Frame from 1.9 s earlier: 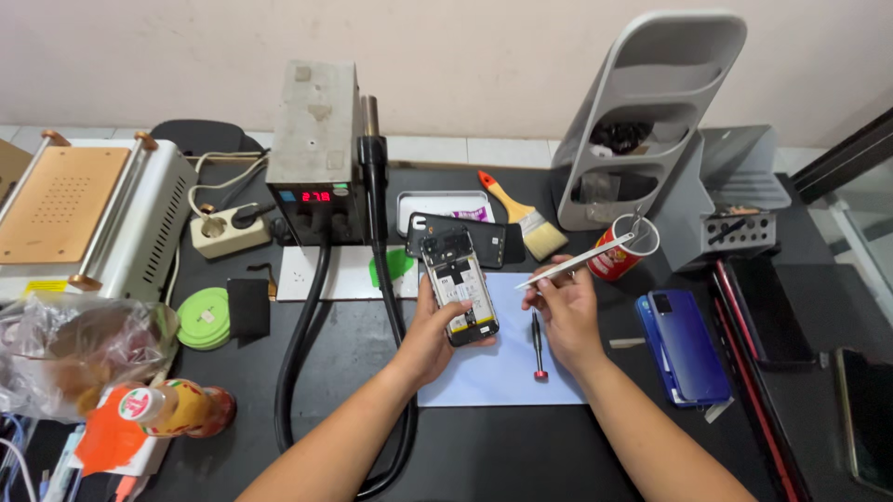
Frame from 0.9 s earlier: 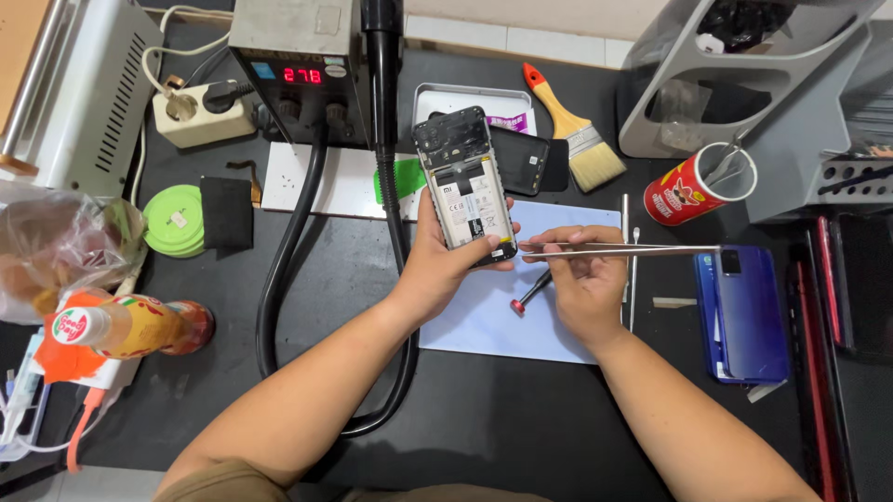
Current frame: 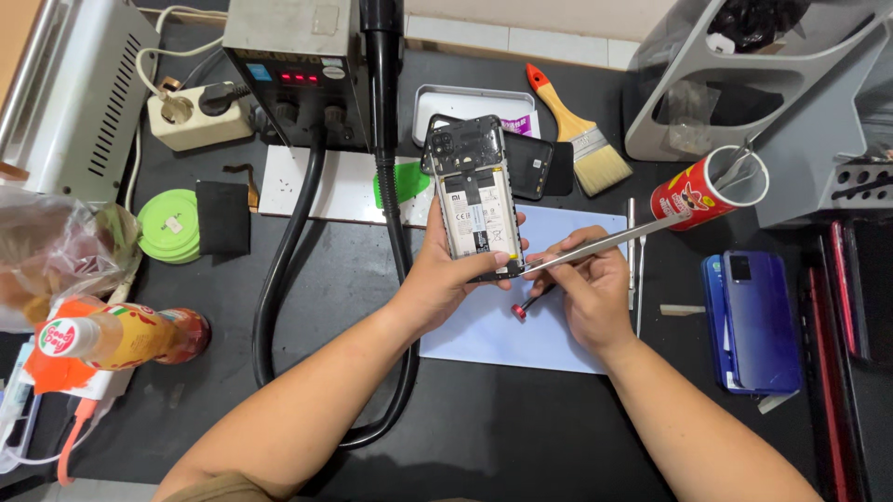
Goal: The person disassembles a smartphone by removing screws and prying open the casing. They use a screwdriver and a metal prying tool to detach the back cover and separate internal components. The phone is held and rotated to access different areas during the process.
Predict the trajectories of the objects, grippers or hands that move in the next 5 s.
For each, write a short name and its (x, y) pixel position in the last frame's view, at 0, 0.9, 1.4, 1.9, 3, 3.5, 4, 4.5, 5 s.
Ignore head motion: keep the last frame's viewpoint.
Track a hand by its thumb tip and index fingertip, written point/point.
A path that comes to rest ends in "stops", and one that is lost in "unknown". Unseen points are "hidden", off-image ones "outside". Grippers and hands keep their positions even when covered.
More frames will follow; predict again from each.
opened smartphone with exposed battery: (474, 201) (480, 203) (482, 205) (480, 202) (483, 206) (489, 214) stops
long metal tweezers: (606, 244) (601, 251) (599, 251) (660, 247) (594, 238) (687, 328) (671, 343) stops
small black screwdriver with red cap: (534, 297) (534, 297) (534, 297) (534, 297) (534, 297) (534, 297) (534, 297) (534, 297) (599, 279)
left hand: (503, 258)/(475, 182) (504, 257)/(478, 186) (505, 260)/(482, 191) (481, 224)/(473, 179) (442, 201)/(510, 202) (445, 205)/(517, 209) (444, 206)/(511, 202) (444, 210)/(501, 203) (443, 212)/(504, 208)
right hand: (554, 261)/(567, 244) (549, 262)/(559, 256) (549, 263)/(558, 255) (591, 270)/(604, 247) (585, 267)/(572, 258) (696, 366)/(707, 345) (674, 372)/(687, 348) (566, 322)/(548, 282) (579, 286)/(640, 263)

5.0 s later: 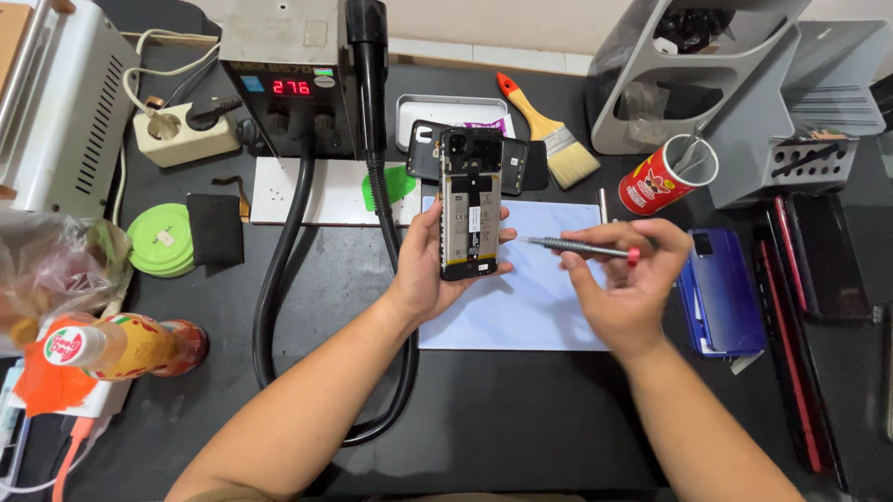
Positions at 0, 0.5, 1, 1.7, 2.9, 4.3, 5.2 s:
opened smartphone with exposed battery: (472, 204) (467, 204) (468, 205) (468, 209) (472, 214) (474, 231) (470, 229)
small black screwdriver with red cap: (583, 248) (520, 291) (517, 295) (532, 267) (515, 286) stops
left hand: (434, 203)/(490, 196) (415, 195)/(482, 189) (426, 195)/(489, 192) (425, 197)/(494, 195) (455, 225)/(472, 188) (457, 231)/(476, 201) (453, 230)/(472, 201)
right hand: (565, 258)/(618, 229) (517, 291)/(533, 280) (519, 294)/(532, 286) (534, 277)/(545, 265) (514, 283)/(520, 285) stops

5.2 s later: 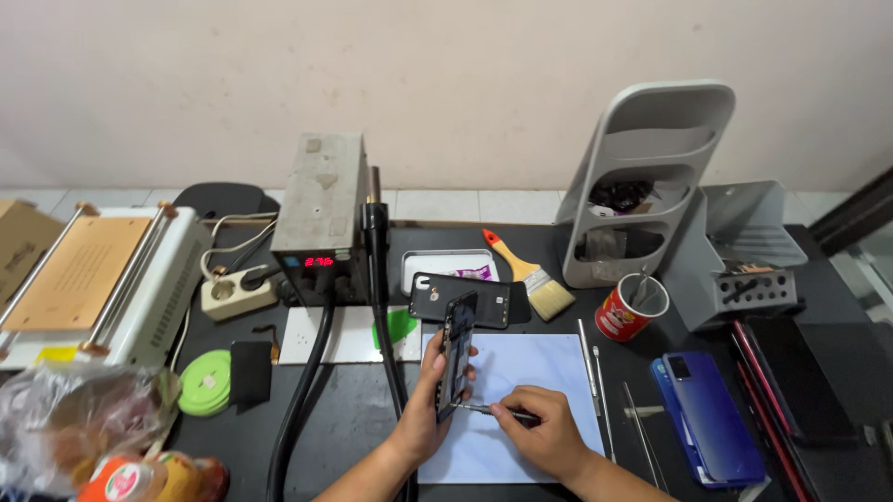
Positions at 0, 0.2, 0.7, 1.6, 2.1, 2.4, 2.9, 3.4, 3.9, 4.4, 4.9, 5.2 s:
opened smartphone with exposed battery: (455, 357) (457, 356) (456, 353) (453, 354) (458, 349) (450, 347) (449, 346) (450, 351) (451, 346) (443, 343) stops
left hand: (438, 359)/(458, 332) (440, 357)/(458, 331) (440, 353)/(460, 331) (435, 350)/(454, 327) (443, 355)/(458, 325) (434, 352)/(450, 320) (432, 350)/(450, 319) (432, 349)/(450, 323) (434, 345)/(452, 318) (422, 340)/(447, 320) stops

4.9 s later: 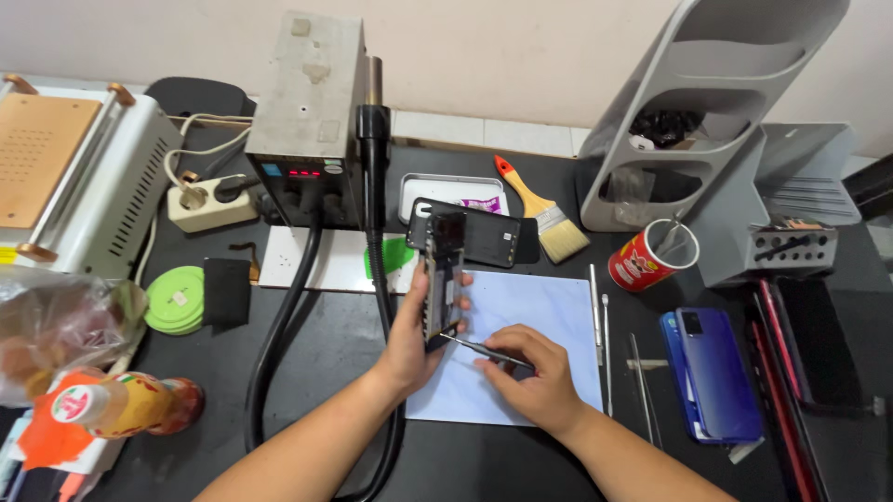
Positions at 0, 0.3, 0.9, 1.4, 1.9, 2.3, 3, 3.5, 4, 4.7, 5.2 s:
opened smartphone with exposed battery: (444, 280) (442, 277) (448, 283) (447, 282) (454, 286) (454, 287) (454, 288) (456, 290) (471, 298) (468, 299) (464, 290)
small black screwdriver with red cap: (488, 351) (485, 363) (460, 407) (475, 390) (461, 378) (484, 378) (587, 337) (553, 352) (524, 354) stops
left hand: (420, 276)/(447, 258) (418, 275)/(447, 260) (411, 271)/(471, 267) (406, 271)/(473, 266) (417, 273)/(483, 273) (415, 275)/(483, 274) (417, 277)/(477, 270) (419, 276)/(483, 273) (437, 280)/(484, 276) (443, 285)/(475, 276) (467, 321)/(464, 260)
right hand: (485, 364)/(492, 345) (484, 367)/(491, 344) (485, 378)/(485, 359) (499, 369)/(500, 356) (485, 371)/(487, 353) (494, 364)/(498, 349) (594, 336)/(604, 319) (558, 349)/(566, 334) (480, 378)/(487, 345) (488, 371)/(489, 348) (507, 354)/(519, 329)

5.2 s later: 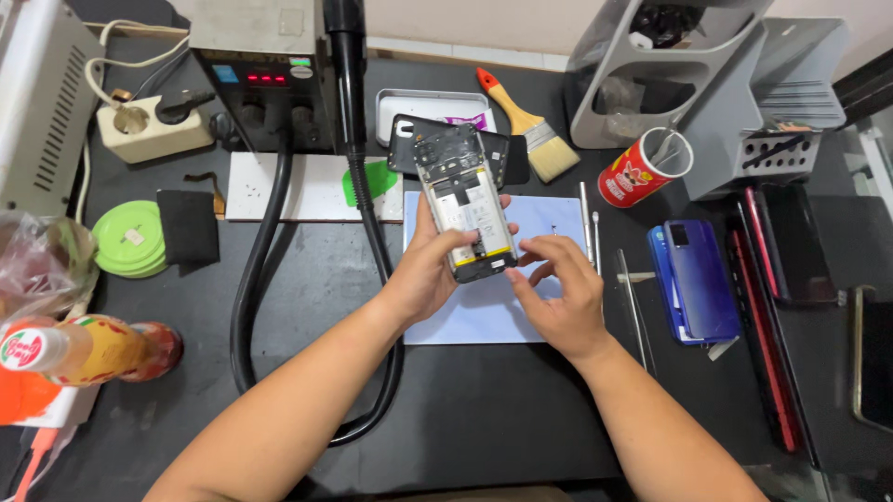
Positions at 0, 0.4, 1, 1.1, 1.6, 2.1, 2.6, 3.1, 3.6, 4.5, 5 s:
opened smartphone with exposed battery: (465, 204) (466, 203) (466, 224) (481, 229) (522, 275) (481, 216) (524, 231) (528, 231) (527, 235) (527, 236) (550, 222)
left hand: (470, 236)/(462, 173) (483, 258)/(469, 182) (491, 253)/(503, 233) (496, 252)/(510, 248) (502, 288)/(528, 260) (489, 239)/(486, 218) (507, 287)/(494, 210) (509, 305)/(501, 206) (498, 304)/(501, 205) (494, 302)/(501, 210) (523, 308)/(507, 206)
right hand: (511, 269)/(525, 241) (520, 263)/(531, 245) (507, 277)/(510, 263) (504, 275)/(509, 265) (515, 268)/(513, 269) (516, 266)/(506, 251) (535, 251)/(521, 244) (519, 262)/(528, 262) (506, 271)/(518, 264) (504, 271)/(517, 267) (564, 245)/(549, 240)

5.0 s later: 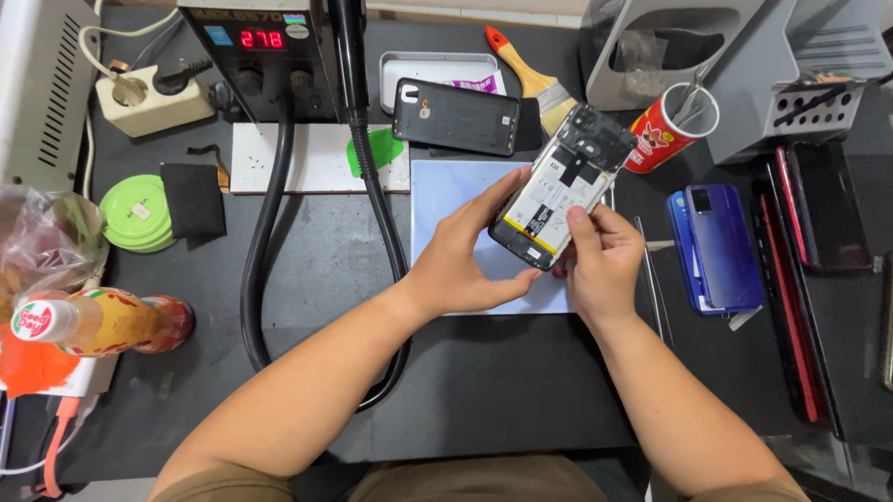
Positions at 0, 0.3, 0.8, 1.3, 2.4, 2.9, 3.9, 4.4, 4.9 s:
opened smartphone with exposed battery: (561, 187) (565, 187) (539, 181) (465, 164) (458, 158) (477, 166) (464, 158) (455, 158) (447, 155)
small black screwdriver with red cap: (571, 213) (571, 213) (571, 213) (554, 231) (510, 250) (514, 256) (514, 249) (511, 248) (519, 246)
left hand: (532, 277)/(515, 169) (536, 281)/(507, 162) (513, 225)/(523, 185) (474, 186)/(478, 148) (421, 158)/(481, 155) (449, 168)/(487, 162) (434, 159)/(485, 158) (425, 158)/(481, 157) (401, 152)/(482, 152)
right hand: (576, 211)/(560, 207) (580, 214)/(564, 203) (567, 207)/(558, 208) (540, 235)/(559, 216) (504, 256)/(511, 243) (504, 255)/(514, 255) (509, 263)/(506, 236) (508, 265)/(505, 239) (505, 254)/(503, 232)

